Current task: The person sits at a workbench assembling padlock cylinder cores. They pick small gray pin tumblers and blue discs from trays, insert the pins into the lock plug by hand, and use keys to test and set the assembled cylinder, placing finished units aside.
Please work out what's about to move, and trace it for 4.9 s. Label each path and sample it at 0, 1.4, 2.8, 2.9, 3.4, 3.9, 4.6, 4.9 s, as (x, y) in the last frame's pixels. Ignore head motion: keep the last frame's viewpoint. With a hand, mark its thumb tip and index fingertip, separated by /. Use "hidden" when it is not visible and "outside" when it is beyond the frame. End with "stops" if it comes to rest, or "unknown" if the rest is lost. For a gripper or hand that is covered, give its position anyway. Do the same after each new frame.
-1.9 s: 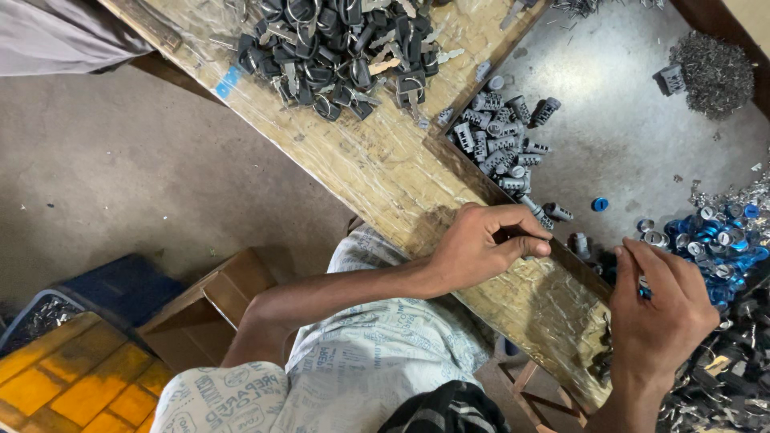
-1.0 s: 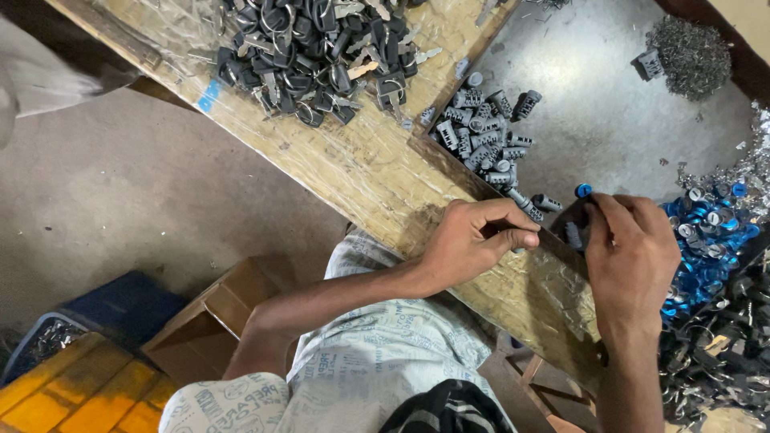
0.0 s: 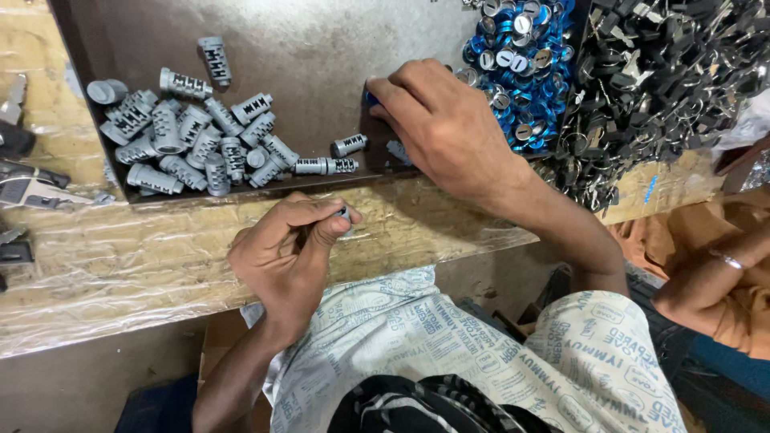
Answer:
gray lock plug: (343, 216) (383, 249) (363, 209) (360, 214) (362, 207) (365, 200) stops
blue lock cap: (371, 97) (373, 244) hidden hidden hidden (381, 198) stops
bunch of black-headed keys: hidden (535, 201) (433, 216) (421, 208) stops
left hand: (343, 215)/(338, 206) (356, 240)/(358, 231) (354, 222)/(376, 196) (363, 224)/(376, 196) (352, 216)/(355, 207) (332, 205)/(339, 190) (333, 209)/(334, 208) (329, 201)/(331, 199)
right hand: (384, 115)/(379, 85) (474, 203)/(484, 186) (430, 102)/(427, 82) (440, 36)/(435, 19) (373, 211)/(367, 200) outside outside outside

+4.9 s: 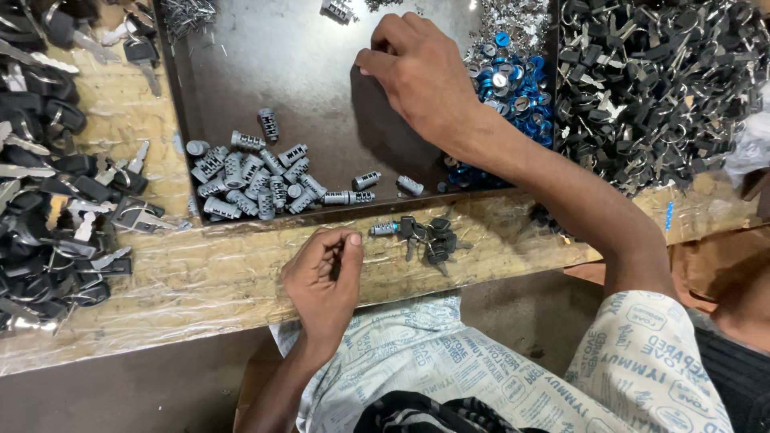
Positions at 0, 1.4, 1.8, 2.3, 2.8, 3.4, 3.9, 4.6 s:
gray lock plug: (366, 180) (366, 180) (366, 180) (366, 180) (366, 180) (366, 180) (369, 184) (395, 262)
left hand: (354, 238)/(356, 237) (353, 244)/(354, 251) (336, 234)/(340, 240) (341, 242)/(357, 243) (353, 257)/(367, 248) (368, 259)/(377, 253) (361, 253)/(369, 257) (372, 262)/(378, 271)
right hand: (367, 71)/(367, 63) (372, 192)/(370, 183) (241, 50)/(244, 42) (356, 250)/(364, 243) (375, 262)/(384, 252) (382, 271)/(373, 252) (393, 204)/(383, 175) (404, 264)/(390, 249)

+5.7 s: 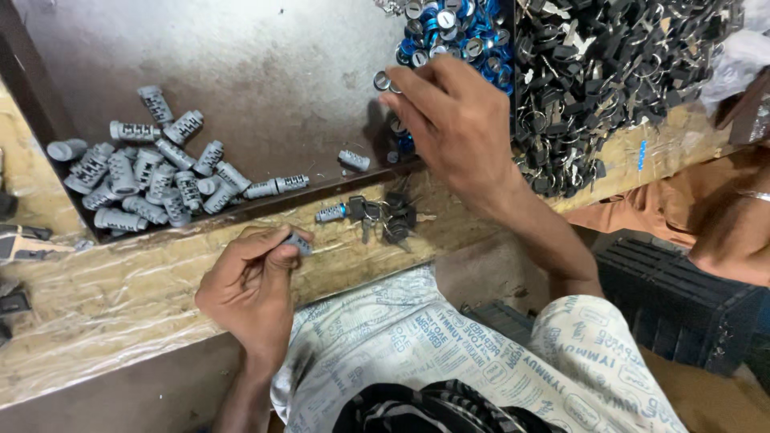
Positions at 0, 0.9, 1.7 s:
gray lock plug: (297, 243) (321, 251) (340, 294)
left hand: (293, 243)/(291, 233) (318, 249)/(319, 240) (337, 281)/(335, 269)
right hand: (379, 112)/(385, 84) (364, 208)/(354, 189) (357, 292)/(355, 261)

